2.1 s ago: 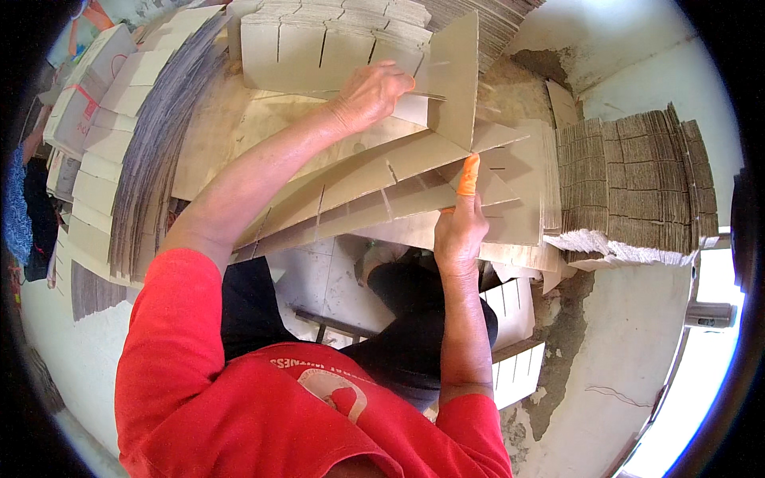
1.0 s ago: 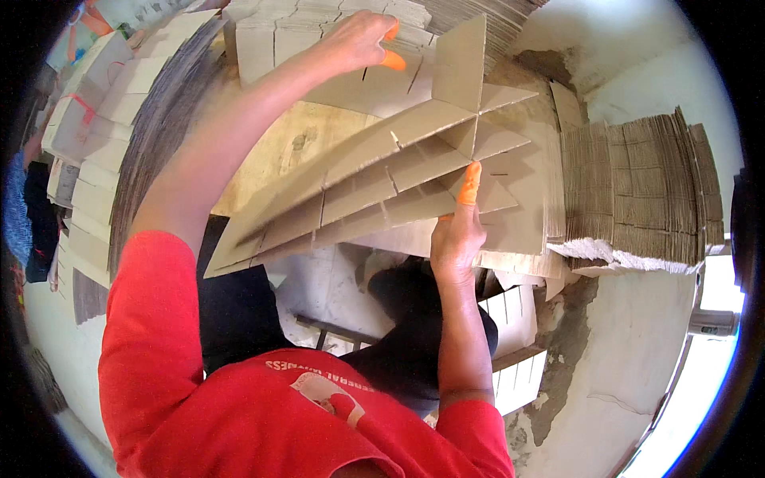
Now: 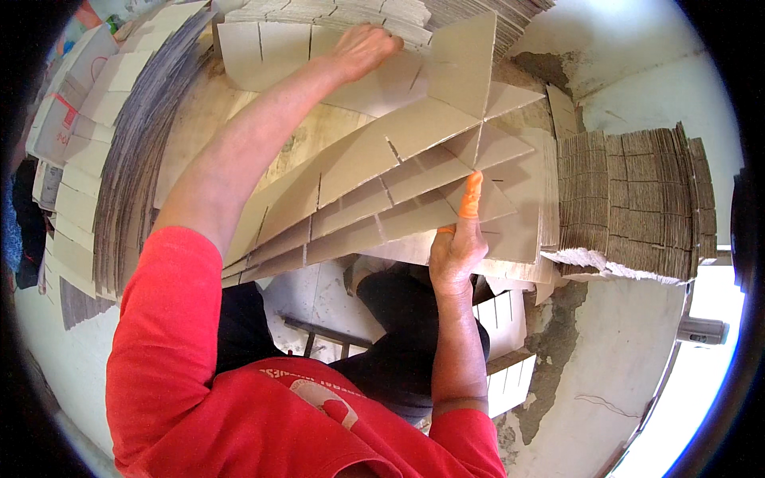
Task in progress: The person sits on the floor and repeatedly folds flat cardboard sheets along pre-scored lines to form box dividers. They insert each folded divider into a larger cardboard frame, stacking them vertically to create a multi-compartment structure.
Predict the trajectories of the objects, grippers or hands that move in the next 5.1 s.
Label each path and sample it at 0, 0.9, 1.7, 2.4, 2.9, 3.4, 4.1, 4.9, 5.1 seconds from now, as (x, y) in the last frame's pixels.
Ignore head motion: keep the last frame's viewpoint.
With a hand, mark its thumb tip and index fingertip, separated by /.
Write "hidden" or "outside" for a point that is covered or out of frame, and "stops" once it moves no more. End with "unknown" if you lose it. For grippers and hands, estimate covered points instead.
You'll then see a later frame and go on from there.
cardboard divider grid: (388, 179) (383, 193) (367, 189) (353, 181) (338, 183) (329, 180) (321, 173) (316, 158) (320, 156)
long slotted cardboard strip: (323, 62) (337, 86) (345, 110) (334, 104) stops
short slotted cardboard sheet: (518, 206) (518, 206) (518, 206) (518, 206) (515, 198) (554, 209) (416, 218) (414, 179) (422, 176)
left hand: (381, 52)/(386, 47) (394, 67)/(399, 65) (393, 102)/(389, 92) (284, 118)/(291, 106) (275, 233)/(280, 212) (293, 192)/(296, 172) (300, 164)/(308, 143) (311, 109)/(307, 106) (312, 113)/(308, 108)
right hand: (457, 221)/(477, 175) (445, 235)/(470, 179) (443, 233)/(452, 184) (515, 215)/(543, 198) (530, 223)/(549, 220) (566, 229)/(622, 187) (480, 227)/(521, 153) (479, 215)/(514, 141) (483, 215)/(521, 144)

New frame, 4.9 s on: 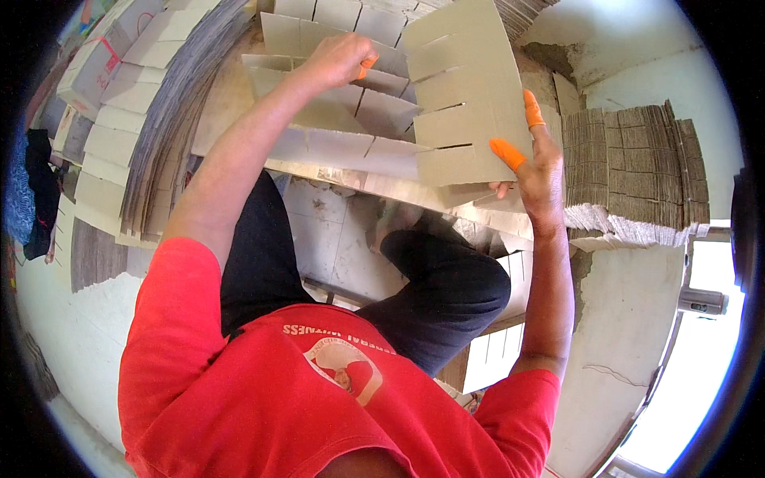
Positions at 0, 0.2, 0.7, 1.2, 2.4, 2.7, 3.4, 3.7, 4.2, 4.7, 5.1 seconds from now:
cardboard divider grid: (359, 110) (363, 108) (340, 111) (343, 107) (366, 114) (373, 114) (381, 112) (381, 112) (352, 104) (340, 105) (343, 103)
long slotted cardboard strip: (347, 39) (347, 39) (330, 48) (336, 53) (349, 51) stops
short slotted cardboard sheet: (466, 96) (470, 97) (457, 94) (429, 94) (425, 110) (415, 113) (421, 167) stops
short slotted cardboard sheet: hidden hidden hidden (522, 140) (522, 140) (522, 140) (527, 154) (543, 157) (425, 72) (378, 71) (354, 79)
left hand: (356, 70)/(354, 66) (357, 73)/(354, 68) (366, 46)/(369, 35) (366, 47)/(365, 36) (366, 103)/(370, 97) (370, 105)/(370, 92) (411, 103)/(421, 64) (337, 101)/(334, 64) (325, 135)/(331, 116) (330, 130)/(332, 122) (330, 124)/(336, 117)
right hand: (503, 150)/(527, 93) (506, 149)/(532, 98) (499, 139)/(519, 84) (455, 137)/(465, 78) (443, 143)/(443, 92) (439, 149)/(446, 113) (545, 177)/(558, 178) (571, 166)/(572, 175) (488, 70)/(503, 39) (436, 68)/(451, 38) (394, 71)/(404, 41)

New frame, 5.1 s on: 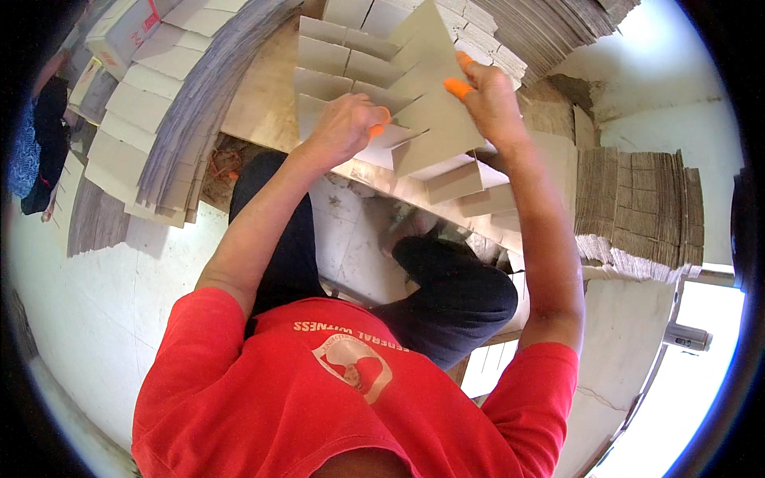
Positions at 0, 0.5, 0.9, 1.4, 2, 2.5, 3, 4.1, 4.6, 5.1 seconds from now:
cardboard divider grid: (388, 108) (399, 112) (399, 114) (408, 106) (425, 116) (421, 120) (415, 124) (421, 128) (421, 128) (379, 108)
long slotted cardboard strip: (380, 47) (380, 47) (380, 47) (380, 47) (380, 47) (412, 69) (407, 74) (425, 71) stops
short slotted cardboard sheet: (430, 93) (426, 93) (426, 87) (426, 90) (423, 95) (421, 106) (415, 114) stops
short slotted cardboard sheet: (555, 173) (555, 173) (555, 173) (555, 173) (555, 173) (555, 173) (555, 173) (548, 184) (599, 159) (454, 77)
left hand: (374, 127)/(381, 120) (380, 125)/(384, 117) (378, 119)/(385, 111) (377, 126)/(381, 118) (382, 104)/(389, 97) (361, 42)/(366, 39) (357, 65)/(353, 79) (259, 49)/(267, 44) (290, 121)/(292, 95) (341, 124)/(356, 106)
right hand: (445, 87)/(458, 61) (438, 111)/(445, 63) (434, 116)/(438, 68) (449, 128)/(463, 83) (432, 152)/(446, 100) (430, 167)/(434, 117) (428, 168)/(431, 128) (545, 211)/(565, 213) (589, 192)/(605, 197) (492, 127)/(528, 84)

